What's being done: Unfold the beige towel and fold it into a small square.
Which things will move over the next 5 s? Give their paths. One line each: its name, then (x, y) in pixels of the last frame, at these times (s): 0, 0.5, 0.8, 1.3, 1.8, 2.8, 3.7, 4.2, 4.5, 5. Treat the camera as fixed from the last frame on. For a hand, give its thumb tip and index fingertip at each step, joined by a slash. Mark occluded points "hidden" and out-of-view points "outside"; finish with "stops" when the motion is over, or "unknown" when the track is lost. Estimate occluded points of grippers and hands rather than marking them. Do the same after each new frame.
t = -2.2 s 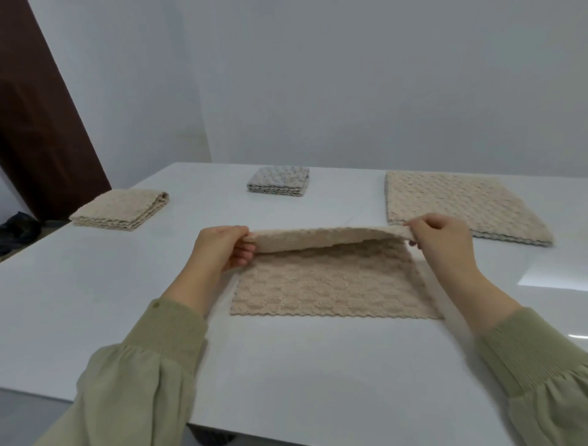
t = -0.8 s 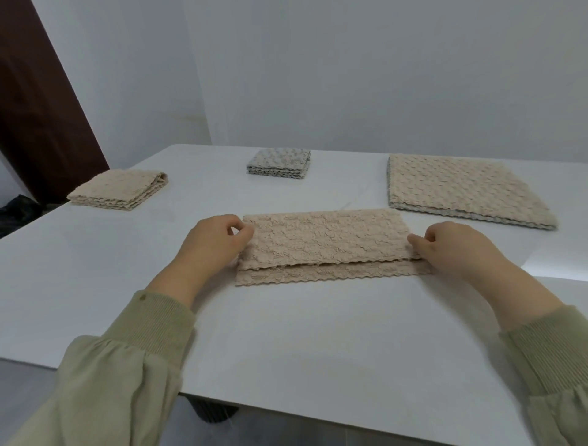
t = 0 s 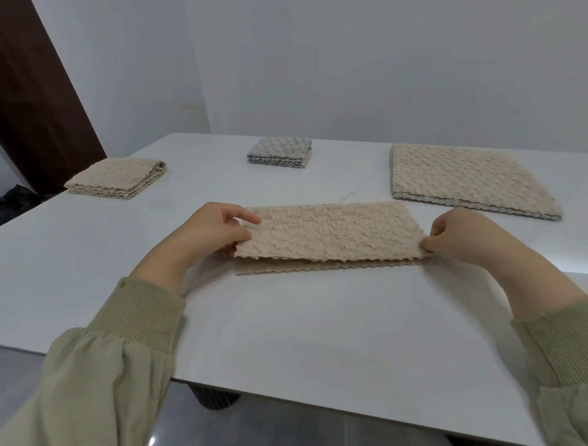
left hand: (248, 234)/(260, 225) (255, 239)/(260, 228) (252, 245)/(261, 230) (260, 227)/(261, 231) (310, 228)/(303, 204) (276, 216)/(277, 208) (277, 252)/(268, 261) (310, 238)/(312, 214) (313, 229)/(310, 203) (311, 241)/(305, 213)
right hand: (425, 242)/(438, 250) (418, 241)/(431, 251) (418, 240)/(433, 248) (421, 225)/(430, 231) (328, 224)/(330, 206) (376, 212)/(380, 200) (372, 204)/(373, 194) (330, 227)/(343, 208) (333, 219)/(338, 195) (334, 235)/(337, 212)

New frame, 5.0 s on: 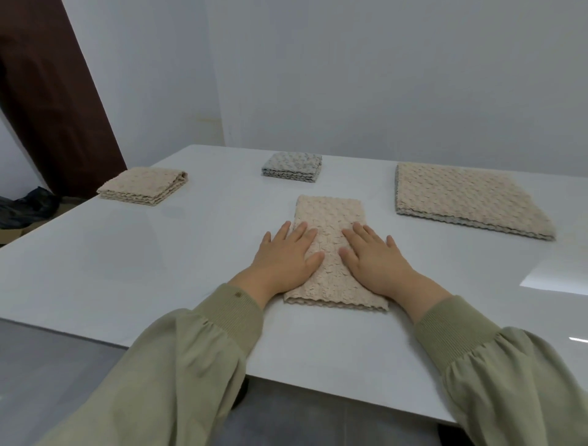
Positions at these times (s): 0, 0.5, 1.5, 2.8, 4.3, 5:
beige textured towel: (333, 251) (332, 250) (332, 267) (328, 241) (333, 236) (332, 236)
left hand: (321, 250)/(315, 226) (313, 250)/(313, 231) (305, 194)/(296, 202) (291, 190)/(297, 184) (303, 250)/(301, 247) (300, 251)/(301, 247)
right hand: (341, 246)/(345, 225) (352, 247)/(352, 243) (356, 199)/(359, 200) (360, 194)/(355, 187) (374, 244)/(362, 246) (374, 243)/(363, 246)

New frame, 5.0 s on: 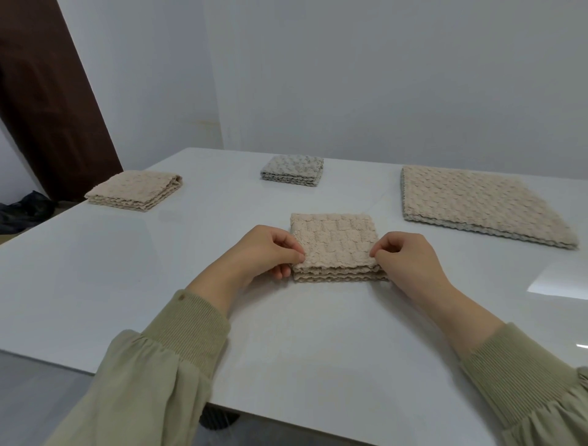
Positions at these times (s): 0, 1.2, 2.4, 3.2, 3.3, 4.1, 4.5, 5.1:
beige textured towel: (337, 246) (324, 248) (326, 251) (248, 259) (244, 259) (253, 264) (235, 260) (235, 260)
beige textured towel: (481, 203) (481, 203) (481, 203) (481, 203) (481, 203) (481, 203) (481, 203) (501, 194)
left hand: (302, 261)/(302, 258) (288, 225)/(288, 234) (313, 245)/(311, 221) (206, 235)/(213, 228) (202, 237)/(209, 229) (242, 245)/(244, 224) (336, 223)/(334, 201) (422, 212)/(418, 207)
right hand: (383, 254)/(371, 257) (317, 235)/(323, 213) (342, 236)/(342, 221) (272, 258)/(276, 247) (264, 260)/(270, 251) (263, 250)/(268, 227) (373, 229)/(374, 211) (438, 216)/(434, 202)

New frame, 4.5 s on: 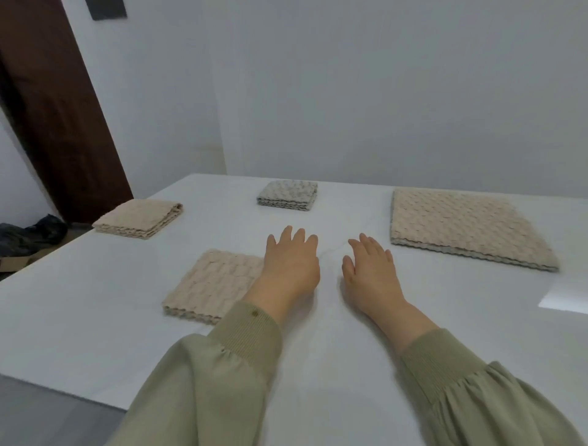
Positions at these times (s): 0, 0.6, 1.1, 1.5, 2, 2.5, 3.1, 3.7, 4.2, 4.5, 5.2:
beige textured towel: (467, 225) (478, 215) (527, 214) (541, 221) (538, 221) (530, 234) (468, 267) (409, 240) (434, 229) (439, 232) (445, 249)
left hand: (314, 250)/(313, 229) (400, 236)/(398, 230) (465, 244)/(459, 235) (445, 254)/(424, 243) (421, 263)/(402, 243) (421, 263)/(402, 244) (417, 225)/(405, 206) (416, 257)/(399, 236) (433, 251)/(424, 232) (430, 252)/(426, 241) (408, 276)/(402, 268)
right hand: (349, 255)/(351, 237) (416, 239)/(413, 225) (486, 245)/(477, 229) (488, 243)/(487, 240) (497, 233)/(490, 237) (484, 248)/(498, 237) (501, 239)/(486, 222) (446, 250)/(443, 232) (476, 230)/(472, 217) (470, 228)/(472, 208) (455, 271)/(442, 265)

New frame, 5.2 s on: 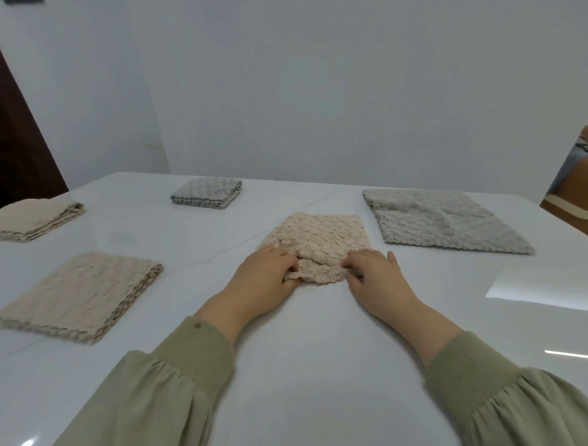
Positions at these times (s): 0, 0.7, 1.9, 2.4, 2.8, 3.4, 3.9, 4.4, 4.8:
beige textured towel: (317, 246) (315, 266) (323, 296) (327, 296) (326, 299) (310, 291) stops
left hand: (300, 275)/(298, 267) (260, 248)/(268, 245) (291, 257)/(292, 266) (293, 264)/(293, 264) (313, 264)/(308, 248) (261, 247)/(258, 219) (292, 282)/(285, 253) (289, 309)/(291, 273) (292, 305)/(290, 269)
right hand: (349, 268)/(341, 263) (308, 259)/(314, 236) (324, 272)/(314, 247) (325, 250)/(326, 235) (325, 262)/(327, 255) (333, 258)/(336, 235) (321, 265)/(327, 239) (347, 289)/(350, 263) (341, 282)/(340, 254)

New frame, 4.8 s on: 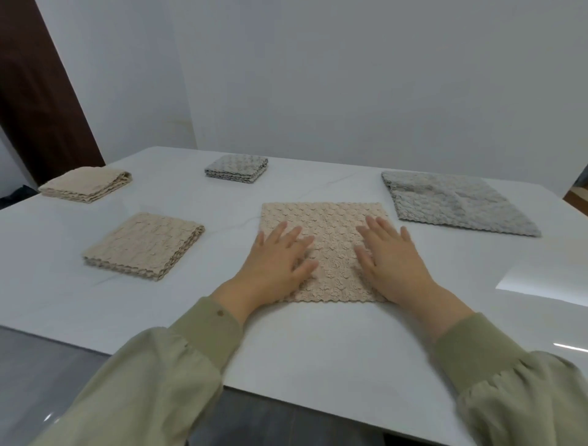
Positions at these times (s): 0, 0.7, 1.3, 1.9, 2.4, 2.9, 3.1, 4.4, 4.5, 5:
beige textured towel: (329, 251) (332, 254) (330, 263) (331, 261) (333, 258) (330, 225) (331, 226) (331, 234) stops
left hand: (315, 261)/(313, 234) (270, 211)/(265, 192) (274, 203)/(269, 201) (264, 206)/(271, 208) (267, 197)/(275, 202) (267, 192)/(273, 197) (273, 202)/(274, 197) (273, 207)/(275, 206) (272, 213)/(277, 212) (268, 214)/(267, 231)
right hand: (357, 246)/(357, 223) (365, 216)/(369, 205) (367, 208)/(367, 201) (375, 212)/(373, 212) (385, 206)/(387, 214) (391, 192)/(384, 196) (389, 206)/(387, 201) (394, 214)/(390, 214) (400, 208)/(397, 208) (396, 228)/(404, 239)

